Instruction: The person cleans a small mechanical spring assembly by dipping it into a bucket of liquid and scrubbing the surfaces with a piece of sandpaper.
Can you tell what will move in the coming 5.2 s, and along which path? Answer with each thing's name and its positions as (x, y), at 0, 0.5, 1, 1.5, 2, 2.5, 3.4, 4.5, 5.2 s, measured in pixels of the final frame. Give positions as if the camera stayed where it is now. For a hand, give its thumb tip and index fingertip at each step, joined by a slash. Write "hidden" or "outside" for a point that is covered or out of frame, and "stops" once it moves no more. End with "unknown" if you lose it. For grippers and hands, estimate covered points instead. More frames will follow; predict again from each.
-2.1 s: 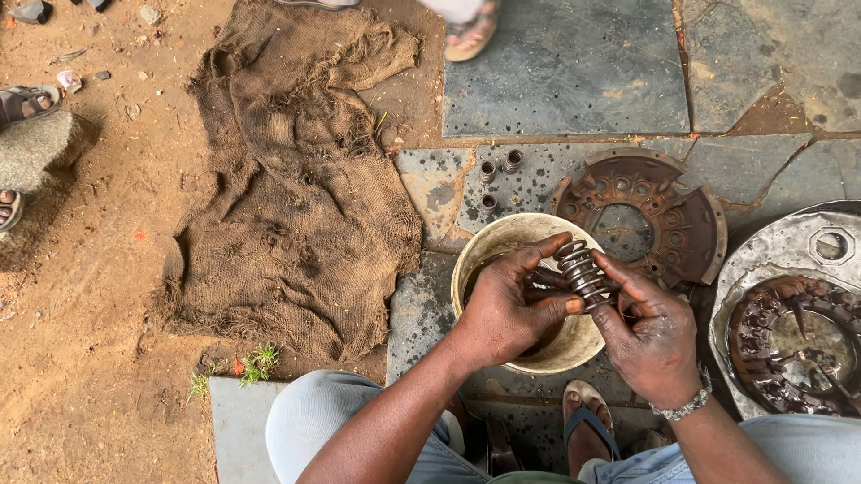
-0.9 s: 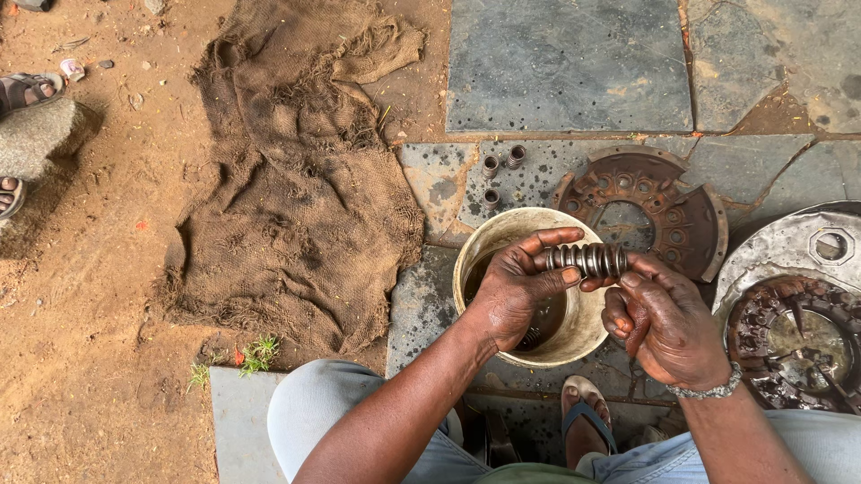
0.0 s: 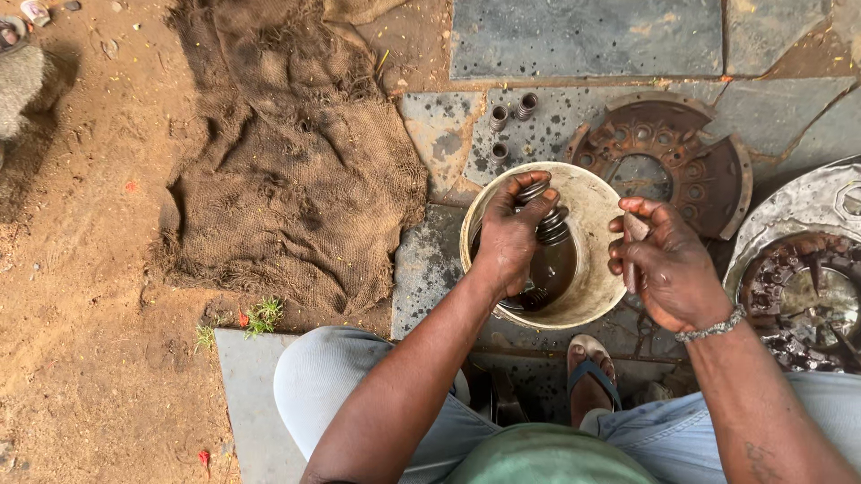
metal coil spring: (543, 212) (537, 214) (533, 215) (534, 210) (516, 203) (521, 194) (530, 197) (543, 208) (537, 215)
reddish-brown sandpaper piece: (632, 251) (630, 258) (609, 226) hidden hidden hidden (583, 219) (584, 188) (553, 177)
left hand: (557, 193)/(553, 179) (539, 269)/(537, 260) (538, 236)/(530, 231) (528, 231)/(523, 214) (514, 214)/(502, 200) (524, 209)/(503, 200) (529, 191)/(512, 170) (534, 160)/(561, 177) (519, 149)/(563, 179)
right hand: (616, 245)/(616, 206) (619, 263)/(622, 254) (593, 233)/(596, 224) (530, 257)/(523, 250) (525, 246)/(519, 237) (521, 240)/(518, 231) (590, 216)/(590, 208) (588, 210)/(588, 198) (570, 206)/(553, 183)

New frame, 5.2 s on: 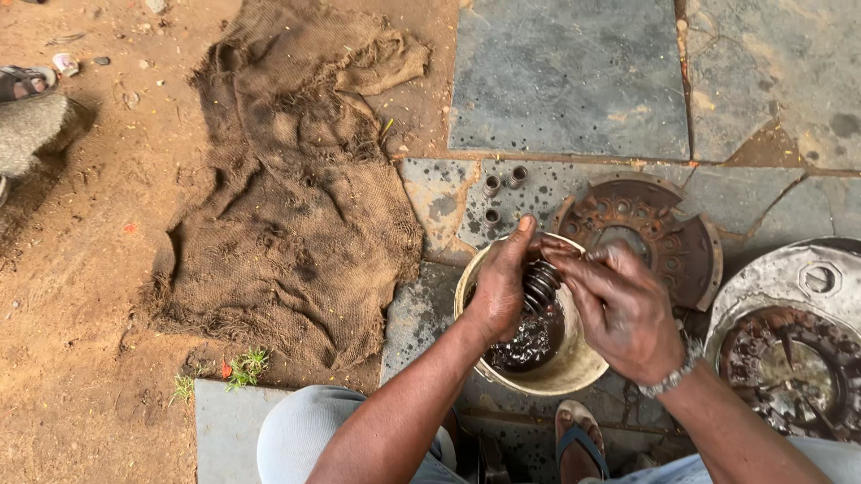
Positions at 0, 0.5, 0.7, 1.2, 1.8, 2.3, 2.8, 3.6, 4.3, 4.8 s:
metal coil spring: (538, 285) (539, 303) (541, 292) (532, 282) (523, 255) (535, 233) (534, 240) (539, 236) (563, 233) (548, 225)
reddish-brown sandpaper piece: (556, 251) (565, 248) (569, 247) hidden hidden hidden (554, 256) (581, 241) (610, 227) (606, 246)
left hand: (525, 223)/(563, 252) (516, 225)/(564, 257) (529, 226)/(569, 254) (481, 219)/(547, 248) (502, 207)/(528, 204) (546, 201)/(552, 210) (556, 201)/(553, 197) (522, 187)/(536, 206) (539, 205)/(534, 180) (505, 179)/(557, 167)
right hand: (571, 280)/(556, 257) (573, 288)/(555, 265) (585, 289)/(560, 253) (568, 288)/(548, 254) (550, 257)/(535, 236) (543, 240)/(538, 228) (552, 248)/(547, 235) (571, 244)/(565, 227) (606, 229)/(593, 219) (558, 263)/(553, 252)

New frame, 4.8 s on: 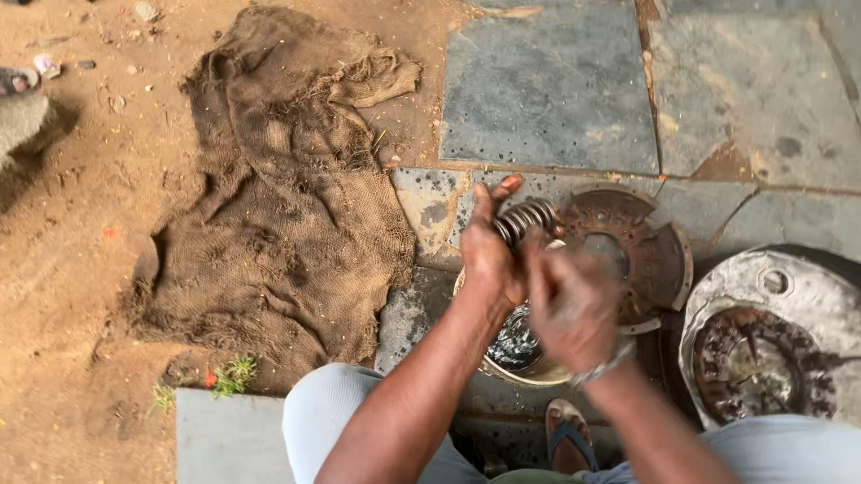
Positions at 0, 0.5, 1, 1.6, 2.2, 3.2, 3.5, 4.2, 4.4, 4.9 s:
metal coil spring: (525, 222) (527, 206) (537, 215) (555, 243) (549, 256) (555, 241) (547, 238) (547, 233) stops
reddish-brown sandpaper piece: (577, 234) (576, 251) (588, 218) (589, 217) hidden (598, 257) (599, 267) (592, 259) (605, 244) (582, 226)
left hand: (485, 181)/(530, 170) (471, 157)/(544, 154) (486, 162)/(551, 165) (508, 179)/(556, 163) (518, 193)/(552, 174) (585, 244)/(597, 209) (590, 247)/(578, 245) (564, 258)/(555, 272) (587, 269)/(574, 264) (514, 198)/(550, 207)
right hand: (538, 248)/(534, 239) (583, 262)/(585, 264) (594, 240)/(591, 223) (595, 245)/(591, 228) (576, 239)/(567, 227) (613, 244)/(604, 235) (623, 271)/(614, 256) (582, 276)/(578, 262) (575, 248)/(577, 224) (560, 239)/(562, 230)

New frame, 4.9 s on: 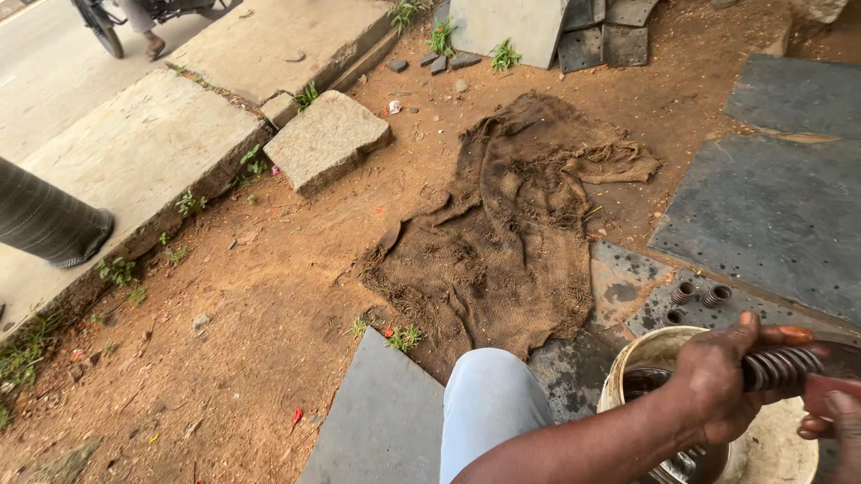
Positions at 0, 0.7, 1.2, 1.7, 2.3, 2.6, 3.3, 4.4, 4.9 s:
metal coil spring: (780, 368) (744, 379) (722, 351) (739, 358) (741, 375) (728, 360) (731, 367) (738, 363) (713, 352)
reddish-brown sandpaper piece: (831, 395) (802, 412) hidden hidden hidden hidden hidden hidden hidden
left hand: (747, 320)/(793, 349) (711, 325)/(767, 351) (670, 304)/(756, 328) (683, 289)/(772, 323) (703, 307)/(773, 345) (671, 292)/(746, 316) (688, 293)/(767, 336) (711, 315)/(772, 332) (648, 267)/(758, 307)
right hand: (791, 395)/(797, 388) (779, 405)/(793, 392) (741, 409)/(742, 405) (768, 407)/(776, 401) (766, 380)/(775, 374) (740, 390)/(744, 381) (762, 367)/(772, 362) (763, 383)/(757, 365) (761, 431)/(765, 420)

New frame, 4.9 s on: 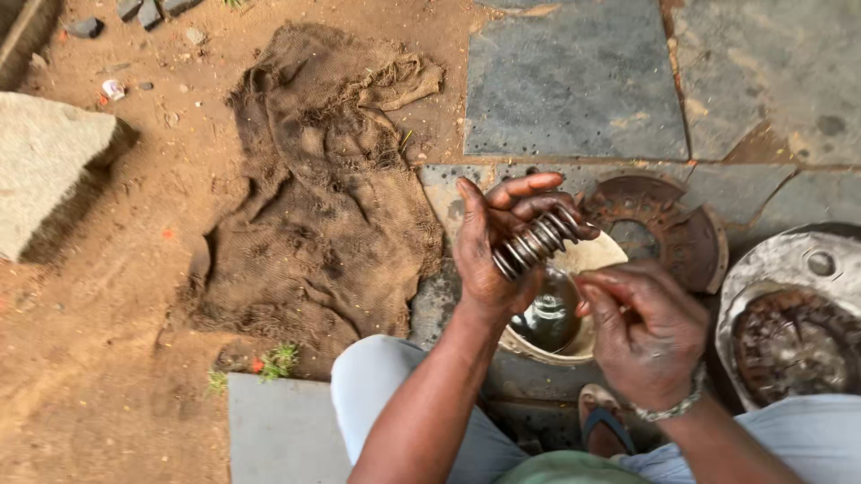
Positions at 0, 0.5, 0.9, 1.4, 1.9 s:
metal coil spring: (534, 243) (553, 256) (549, 244) (559, 254) (572, 274)
left hand: (456, 188)/(552, 187) (488, 225)/(551, 186) (487, 230)/(531, 161) (481, 227)/(530, 171) (478, 225)/(552, 171)
right hand: (588, 291)/(587, 281) (568, 277)/(573, 265) (570, 268)/(566, 249) (574, 268)/(574, 253) (585, 277)/(583, 269)

